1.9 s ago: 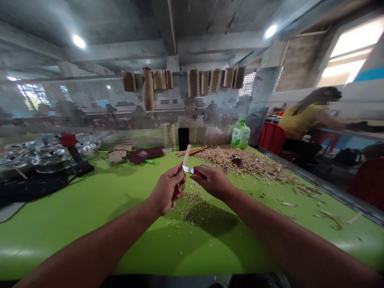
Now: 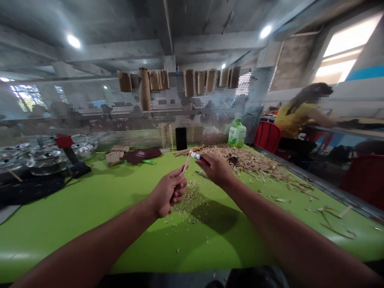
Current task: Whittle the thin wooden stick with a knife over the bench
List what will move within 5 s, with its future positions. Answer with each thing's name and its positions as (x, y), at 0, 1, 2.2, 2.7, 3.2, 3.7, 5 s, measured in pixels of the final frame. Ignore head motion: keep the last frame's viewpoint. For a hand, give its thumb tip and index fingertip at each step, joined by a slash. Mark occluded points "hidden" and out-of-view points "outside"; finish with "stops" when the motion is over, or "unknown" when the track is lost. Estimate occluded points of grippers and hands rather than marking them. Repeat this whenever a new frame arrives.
thin wooden stick: (185, 167) (182, 162) (183, 163) (198, 175) (181, 164) (181, 160) (181, 160)
red-handled knife: (200, 158) (190, 169) (190, 170) (229, 144) (196, 165) (190, 171) (193, 169)
left hand: (187, 181)/(189, 169) (184, 174)/(185, 164) (184, 173)/(186, 173) (195, 185)/(198, 176) (181, 171)/(185, 166) (182, 173)/(184, 170) (186, 175)/(184, 165)
right hand: (202, 155)/(206, 161) (189, 174)/(194, 176) (189, 174)/(193, 177) (222, 143)/(225, 153) (193, 169)/(198, 173) (189, 175)/(193, 179) (191, 174)/(196, 176)

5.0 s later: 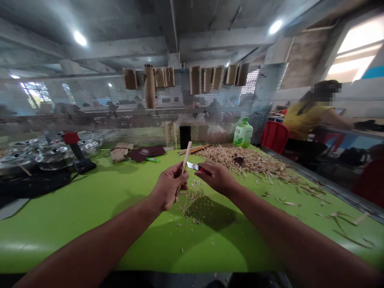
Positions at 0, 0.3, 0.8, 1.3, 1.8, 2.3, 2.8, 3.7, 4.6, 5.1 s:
thin wooden stick: (186, 159) (187, 159) (188, 167) (189, 163) (187, 159) (189, 166) (185, 159) (188, 164) (186, 159) (188, 162)
red-handled knife: (198, 168) (195, 170) (202, 160) (216, 151) (195, 170) (203, 160) (198, 167) (201, 161) (194, 170) (198, 165)
left hand: (190, 175)/(188, 164) (191, 175)/(188, 163) (192, 177)/(192, 167) (190, 176)/(189, 164) (188, 174)/(188, 163) (190, 178)/(192, 168) (185, 171)/(187, 164) (189, 175)/(192, 169) (187, 171)/(189, 167) (188, 173)/(190, 175)
right hand: (196, 173)/(200, 176) (194, 175)/(198, 178) (200, 165)/(203, 168) (215, 152)/(219, 160) (193, 175)/(198, 178) (205, 161)/(208, 165) (195, 172)/(200, 175) (198, 167)/(201, 170) (193, 174)/(197, 178) (195, 170)/(200, 173)

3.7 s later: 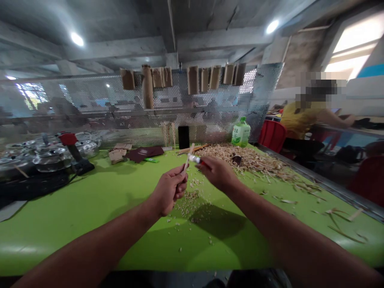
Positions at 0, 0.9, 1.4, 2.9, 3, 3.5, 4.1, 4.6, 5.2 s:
thin wooden stick: (187, 164) (184, 159) (186, 161) (194, 170) (195, 168) (183, 157) (186, 160) (184, 161) (185, 157)
red-handled knife: (200, 161) (193, 169) (197, 165) (219, 146) (245, 141) (194, 168) (195, 167) (213, 152) (195, 169)
left hand: (187, 175)/(191, 169) (185, 171)/(187, 167) (187, 173)/(188, 174) (192, 182)/(194, 172) (193, 181)/(196, 171) (184, 169)/(186, 166) (185, 171)/(188, 172) stops
right hand: (196, 167)/(199, 169) (191, 174)/(196, 177) (193, 170)/(198, 173) (217, 148)/(221, 157) (236, 137)/(238, 149) (192, 174)/(197, 176) (192, 174)/(197, 175) (211, 155)/(215, 161) (193, 174)/(198, 177)

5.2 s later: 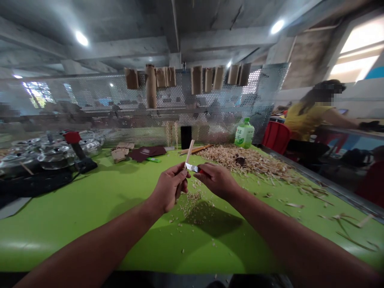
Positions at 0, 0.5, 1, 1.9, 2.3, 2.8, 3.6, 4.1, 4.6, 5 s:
thin wooden stick: (188, 158) (189, 159) (188, 162) (190, 164) (189, 163) (188, 158) (195, 169) (185, 156) stops
red-handled knife: (197, 170) (198, 168) (225, 147) (205, 160) (222, 148) (197, 170) (221, 144) (198, 169) stops
left hand: (189, 172)/(190, 166) (188, 172)/(190, 165) (189, 174)/(189, 169) (192, 176)/(194, 173) (187, 171)/(193, 176) (191, 173)/(190, 166) (196, 180)/(198, 172) (189, 170)/(190, 162) (189, 171)/(189, 161) (190, 170)/(193, 164)
right hand: (196, 174)/(201, 178) (195, 174)/(201, 176) (223, 148)/(227, 157) (203, 164)/(207, 167) (220, 150)/(223, 158) (196, 176)/(201, 179) (222, 146)/(225, 155) (195, 175)/(200, 177) (194, 175)/(199, 176) (195, 173)/(199, 172)

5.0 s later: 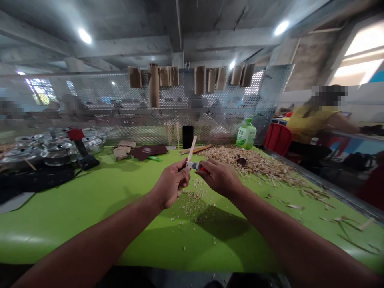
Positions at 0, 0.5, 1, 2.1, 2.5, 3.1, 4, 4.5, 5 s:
thin wooden stick: (190, 157) (189, 160) (190, 157) (195, 163) (192, 162) (192, 157) (190, 158) (191, 157) (193, 166)
red-handled knife: (199, 167) (221, 148) (198, 169) (212, 155) (212, 153) (198, 169) (208, 160) (199, 168) (210, 156)
left hand: (192, 169)/(195, 163) (190, 173)/(191, 163) (192, 172)/(192, 163) (197, 176)/(199, 171) (193, 172)/(195, 168) (192, 171)/(194, 165) (188, 169)/(192, 164) (192, 171)/(193, 164) (195, 178)/(196, 167)
right hand: (197, 173)/(200, 172) (221, 152)/(226, 160) (196, 175)/(202, 178) (212, 156)/(215, 159) (212, 158)/(216, 164) (197, 172)/(202, 178) (204, 164)/(209, 169) (197, 172)/(202, 177) (210, 159)/(213, 164)

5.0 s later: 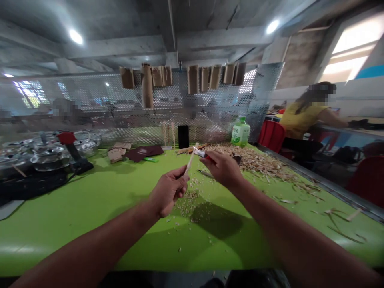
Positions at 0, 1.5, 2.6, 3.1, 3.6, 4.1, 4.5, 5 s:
thin wooden stick: (188, 166) (194, 170) (197, 173) (182, 161) (185, 159) (186, 159) (192, 165) (185, 160)
red-handled knife: (205, 155) (240, 141) (216, 145) (199, 164) (192, 170) (195, 166) (239, 140) (194, 168)
left hand: (191, 178)/(192, 167) (195, 183)/(197, 173) (195, 185)/(200, 176) (181, 170)/(186, 163) (183, 171)/(188, 170) (185, 170)/(190, 166) (191, 179)/(191, 165) (187, 173)/(189, 164)
right hand: (205, 158)/(208, 163) (231, 139)/(233, 149) (216, 149)/(219, 157) (195, 169)/(199, 173) (191, 174)/(195, 178) (192, 172)/(196, 175) (231, 140)/(233, 151) (193, 172)/(198, 175)

